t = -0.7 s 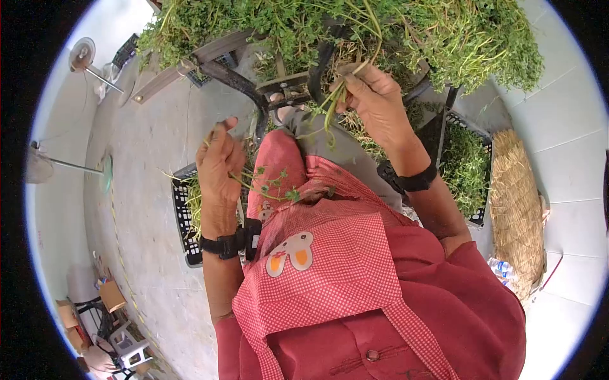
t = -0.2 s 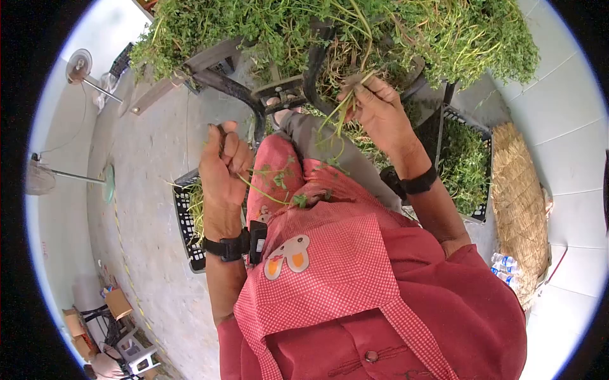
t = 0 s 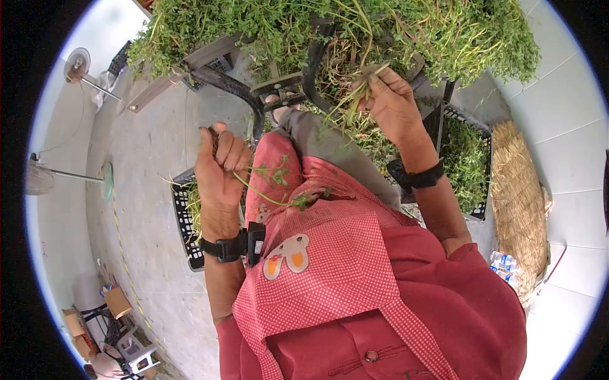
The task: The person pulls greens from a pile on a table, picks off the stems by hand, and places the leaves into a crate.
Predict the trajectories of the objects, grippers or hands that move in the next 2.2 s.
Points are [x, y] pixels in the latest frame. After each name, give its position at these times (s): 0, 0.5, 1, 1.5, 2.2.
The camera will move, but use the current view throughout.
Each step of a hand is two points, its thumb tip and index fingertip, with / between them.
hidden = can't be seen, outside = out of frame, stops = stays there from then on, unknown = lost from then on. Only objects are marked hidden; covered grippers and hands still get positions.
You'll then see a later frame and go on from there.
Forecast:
leafy green sprig: [265, 187] [267, 186] [282, 183] [295, 181] [289, 194]
bunch of green stems: [359, 92] [406, 50] hidden hidden hidden
left hand: [204, 127]/[223, 125] [199, 130]/[217, 133] [213, 128]/[240, 131] [223, 124]/[261, 131] [223, 135]/[257, 158]
right hand: [375, 78]/[362, 71] [399, 55]/[404, 43] [287, 171]/[292, 180] [298, 179]/[295, 184] [293, 174]/[296, 166]

